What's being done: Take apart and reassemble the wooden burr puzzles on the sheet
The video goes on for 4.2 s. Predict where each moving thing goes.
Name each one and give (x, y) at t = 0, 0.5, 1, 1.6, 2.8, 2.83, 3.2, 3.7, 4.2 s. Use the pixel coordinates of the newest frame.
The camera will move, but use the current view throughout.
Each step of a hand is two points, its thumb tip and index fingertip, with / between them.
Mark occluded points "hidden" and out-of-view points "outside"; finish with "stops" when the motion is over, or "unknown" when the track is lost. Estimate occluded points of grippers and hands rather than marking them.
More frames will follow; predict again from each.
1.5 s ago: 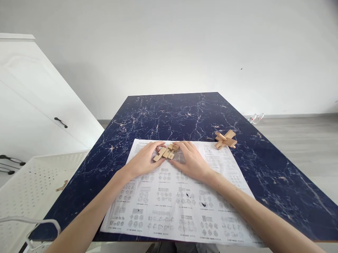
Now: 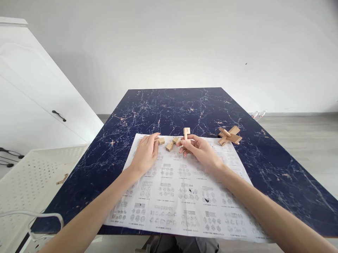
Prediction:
small pale wooden burr puzzle: (172, 143) (174, 143) (174, 139) (163, 147) (171, 145) (171, 145) (170, 145) (174, 147) (148, 129)
pale notched wooden puzzle piece: (186, 136) (187, 134) (184, 130) (177, 135) (171, 145) (171, 145) (170, 144) hidden hidden
left hand: (159, 141)/(162, 135) (171, 146)/(169, 146) (168, 139)/(168, 146) (172, 143)/(175, 141) (176, 156)/(183, 161) (176, 156)/(183, 160) (177, 156)/(184, 159) (180, 161)/(180, 141) (157, 132)/(154, 126)
right hand: (181, 140)/(180, 142) (186, 135)/(183, 142) (187, 137)/(183, 138) (186, 137)/(179, 136) (178, 146)/(178, 151) (178, 146)/(178, 151) (178, 145)/(177, 150) (181, 140)/(182, 156) (168, 168)/(161, 151)

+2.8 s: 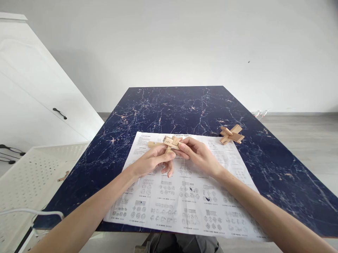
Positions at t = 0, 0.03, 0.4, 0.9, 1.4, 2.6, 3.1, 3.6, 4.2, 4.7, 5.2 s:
small pale wooden burr puzzle: (172, 143) (172, 143) (171, 143) (175, 145) (149, 127) (171, 140) (174, 145) (174, 145) (176, 147) (214, 132) (214, 132)
pale wooden puzzle key bar: (153, 144) (153, 144) (153, 144) (153, 144) (153, 144) (182, 143) (179, 144) hidden hidden hidden hidden
left hand: (177, 154)/(184, 159) (177, 154)/(184, 159) (178, 154)/(185, 158) (181, 159)/(181, 140) (158, 130)/(154, 124) (178, 150)/(171, 130) (179, 157)/(177, 136) (181, 158)/(178, 138) (181, 161)/(180, 138) (174, 145)/(173, 138) (176, 153)/(181, 154)
right hand: (179, 144)/(179, 150) (179, 144)/(179, 150) (179, 143)/(178, 149) (182, 138)/(183, 155) (169, 166)/(162, 149) (183, 144)/(180, 141) (182, 147)/(178, 143) (182, 145)/(178, 139) (182, 141)/(188, 157) (198, 131)/(198, 132) (176, 157)/(175, 162)

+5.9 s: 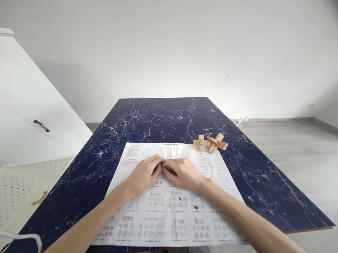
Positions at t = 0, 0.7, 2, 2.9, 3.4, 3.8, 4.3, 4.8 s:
darker wooden burr puzzle of flat slats: (217, 143) (217, 143) (217, 143) (217, 143) (217, 143) (218, 141) (218, 139) (208, 136)
right hand: (166, 169)/(167, 174) (165, 168)/(166, 174) (164, 169)/(166, 175) (165, 168)/(164, 173) (205, 130)/(206, 130) unknown

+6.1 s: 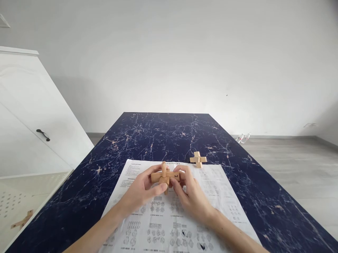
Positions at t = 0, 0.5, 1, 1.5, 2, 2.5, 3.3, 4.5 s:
darker wooden burr puzzle of flat slats: (165, 176) (164, 180) (164, 181) (161, 183) (162, 184) (161, 185) (160, 185) (159, 187)
left hand: (168, 184)/(169, 166) (170, 194)/(166, 165) (169, 195)/(166, 167) (167, 201)/(165, 168) (167, 202)/(165, 169) (168, 205)/(166, 169) (168, 204)/(165, 171) (169, 197)/(164, 165)
right hand: (173, 180)/(172, 177) (173, 179)/(172, 185) (173, 182)/(172, 189) (173, 184)/(172, 191) (173, 185)/(172, 192) (174, 185)/(173, 191) (172, 187)/(170, 190) (172, 187)/(169, 193)

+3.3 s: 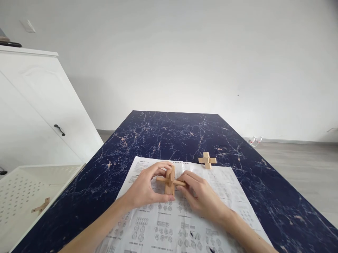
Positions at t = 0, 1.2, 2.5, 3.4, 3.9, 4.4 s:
darker wooden burr puzzle of flat slats: (170, 181) (169, 184) (181, 181) (184, 195) (179, 189) (158, 165)
left hand: (176, 201)/(174, 168) (178, 194)/(173, 162) (167, 170)/(164, 179) (184, 204)/(185, 177) (175, 191)/(183, 173) (157, 173)/(163, 160)
right hand: (180, 185)/(178, 188) (181, 184)/(178, 191) (200, 173)/(202, 189) (189, 173)/(200, 186) (188, 174)/(186, 176) (188, 175)/(186, 178)

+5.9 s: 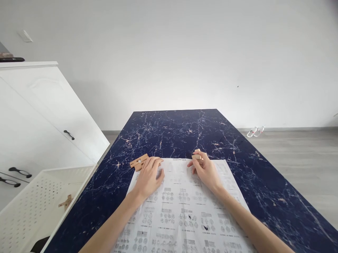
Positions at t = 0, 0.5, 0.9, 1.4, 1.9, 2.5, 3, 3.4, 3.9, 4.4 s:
small pale wooden burr puzzle: (197, 156) (187, 163) (179, 180) (178, 183) (177, 183) (171, 179) (173, 181) (171, 180) (170, 176) (171, 176)
left hand: (161, 169)/(165, 163) (170, 175)/(173, 167) (182, 199)/(178, 168) (182, 198)/(179, 175) (180, 198)/(176, 177) (174, 188)/(173, 177) (178, 195)/(174, 176) (172, 189)/(173, 179) (171, 182)/(173, 174) (175, 184)/(174, 172)
right hand: (192, 157)/(193, 156) (191, 161)/(191, 170) (186, 173)/(187, 189) (184, 178)/(179, 179) (184, 175)/(183, 173) (177, 178)/(183, 186) (178, 178)/(189, 186) (178, 180)/(180, 185) (178, 182)/(174, 175) (179, 183)/(177, 175)

